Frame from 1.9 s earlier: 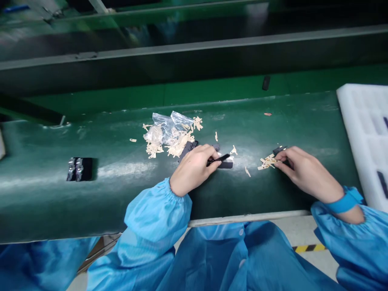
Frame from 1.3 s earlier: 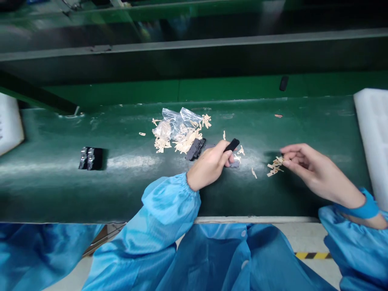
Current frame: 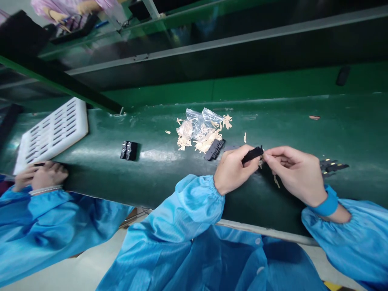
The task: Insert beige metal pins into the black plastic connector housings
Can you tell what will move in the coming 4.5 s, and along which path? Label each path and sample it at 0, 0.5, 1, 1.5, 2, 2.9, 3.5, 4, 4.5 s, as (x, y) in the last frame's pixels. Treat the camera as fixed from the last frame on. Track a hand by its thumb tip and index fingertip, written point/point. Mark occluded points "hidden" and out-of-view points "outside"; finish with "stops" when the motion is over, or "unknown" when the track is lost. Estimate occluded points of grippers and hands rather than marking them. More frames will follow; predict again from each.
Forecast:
black plastic housing: (253, 154) (246, 151) (250, 154) (253, 157) (238, 147) (250, 150) (263, 152) stops
small black and gold strip: (263, 155) (269, 148) (264, 155) (263, 157) (252, 147) (276, 148) (274, 152) stops
left hand: (258, 159)/(258, 160) (253, 153)/(244, 163) (259, 156)/(259, 155) (256, 161)/(259, 158) (250, 150)/(247, 150) (255, 158)/(253, 147) (266, 160)/(268, 154) stops
right hand: (264, 157)/(264, 158) (271, 148)/(274, 154) (268, 156)/(268, 156) (267, 158)/(264, 159) (285, 147)/(281, 153) (268, 153)/(272, 154) (267, 156)/(270, 158) stops

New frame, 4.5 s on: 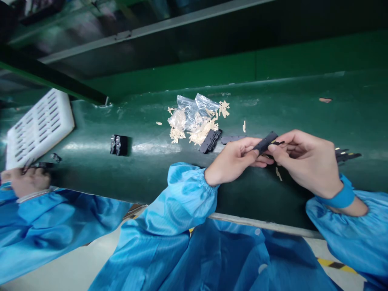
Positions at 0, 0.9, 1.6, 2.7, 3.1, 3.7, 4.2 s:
black plastic housing: (266, 143) (266, 143) (266, 143) (263, 147) (258, 142) (261, 146) (264, 149)
small black and gold strip: (278, 143) (278, 142) (276, 144) (270, 144) (266, 139) (266, 148) (270, 148)
left hand: (268, 152)/(273, 146) (268, 151)/(273, 145) (271, 152)/(274, 147) (275, 149)/(262, 151) (267, 142)/(260, 144) (269, 151)/(260, 147) (273, 154)/(260, 151)
right hand: (267, 148)/(273, 149) (267, 147)/(274, 149) (269, 148)/(273, 150) (277, 146)/(287, 136) (280, 143)/(280, 143) (270, 148)/(271, 149) (272, 150)/(275, 150)

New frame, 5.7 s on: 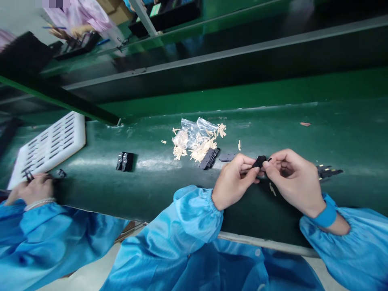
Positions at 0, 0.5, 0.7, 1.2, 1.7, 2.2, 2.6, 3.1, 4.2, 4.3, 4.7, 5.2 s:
black plastic housing: (259, 164) (259, 167) (258, 171) (264, 173) (262, 168) (265, 170) (266, 170) (267, 170) (282, 178) (282, 176) (273, 172) (262, 169)
left hand: (264, 169)/(256, 167) (266, 172)/(258, 170) (266, 176)/(260, 173) (263, 175)/(262, 180) (258, 166)/(256, 170) (260, 169)/(258, 172) (263, 171)/(256, 174) (262, 172)/(256, 175) (261, 178)/(255, 179) (262, 176)/(255, 179) (261, 174)/(259, 173) (264, 168)/(255, 171)
right hand: (264, 164)/(269, 166) (264, 165)/(270, 167) (263, 169)/(268, 167) (263, 172)/(264, 166) (276, 159)/(276, 159) (275, 161)/(276, 166) (274, 161)/(275, 166) (271, 161)/(273, 164) (270, 162)/(258, 176) (273, 161)/(254, 172) (255, 176)/(249, 165) (274, 154)/(258, 159)

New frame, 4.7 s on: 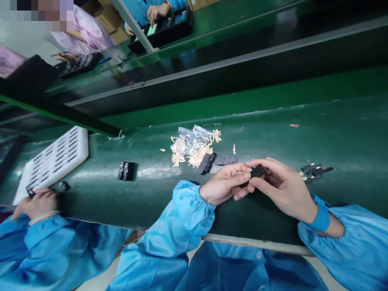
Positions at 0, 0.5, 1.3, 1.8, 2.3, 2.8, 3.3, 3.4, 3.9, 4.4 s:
black plastic housing: (255, 173) (247, 171) (245, 168) (269, 113) (280, 97) stops
black plastic housing: hidden hidden hidden (239, 179) (245, 179) (247, 170) (247, 169) (246, 168) (246, 168) (234, 160)
small black and gold strip: hidden hidden hidden hidden hidden hidden hidden hidden (303, 169) (244, 162)
left hand: (253, 175)/(253, 175) (256, 170)/(250, 173) (255, 169)/(249, 171) (241, 168)/(240, 168) (242, 180)/(240, 179) (249, 174)/(245, 173) (248, 173)/(246, 173) (247, 173)/(246, 173) (246, 173)/(248, 176) (239, 163)/(241, 160)
right hand: (249, 178)/(243, 167) (264, 156)/(252, 161) (260, 160)/(254, 159) (282, 138)/(281, 133) (291, 146)/(293, 148) (296, 185)/(299, 186) (307, 181)/(304, 181) (308, 178)/(306, 178) (305, 174)/(307, 173) (242, 160)/(248, 162)

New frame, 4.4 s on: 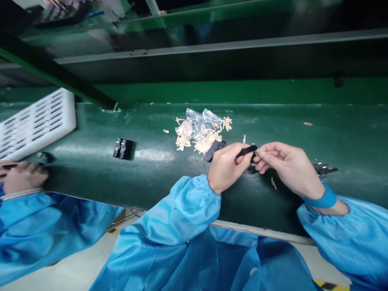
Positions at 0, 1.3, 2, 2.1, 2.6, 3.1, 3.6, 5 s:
black plastic housing: (246, 150) (248, 155) (238, 146) (240, 148) (253, 163) (254, 154) (261, 155) (262, 155)
small black and gold strip: (256, 154) (258, 156) (248, 143) (248, 143) (261, 157) (271, 154) stops
left hand: (250, 154)/(252, 151) (255, 159)/(253, 157) (246, 150)/(243, 150) (245, 149)/(244, 148) (253, 165)/(252, 156) (255, 158)/(257, 154) (264, 162)/(263, 156) (264, 163)/(263, 157)
right hand: (258, 150)/(259, 154) (262, 160)/(258, 160) (275, 153)/(271, 159) (266, 155)/(266, 163) (265, 157)/(265, 167) (264, 157)/(269, 158) stops

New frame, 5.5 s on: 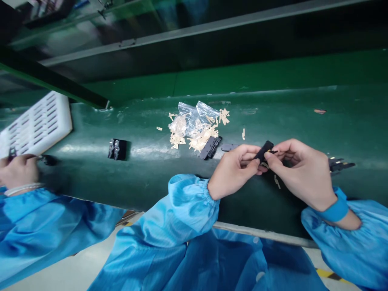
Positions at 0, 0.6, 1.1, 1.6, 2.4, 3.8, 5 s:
black plastic housing: (264, 151) (257, 149) (257, 157) (261, 158) (256, 160) (262, 159) (262, 162)
small black and gold strip: (272, 152) (266, 147) (261, 154) (267, 155) (265, 154) (272, 148) hidden
left hand: (269, 162)/(264, 154) (260, 150)/(258, 150) (266, 162)/(253, 158) (267, 166)/(255, 161) (257, 161)/(260, 156) (269, 156)/(262, 157) (265, 159)/(262, 159)
right hand: (266, 155)/(271, 156) (276, 150)/(279, 143) (266, 159)/(263, 156) (269, 157)/(271, 162) (267, 157)/(270, 157) (273, 149)/(274, 154) (265, 162)/(269, 160)

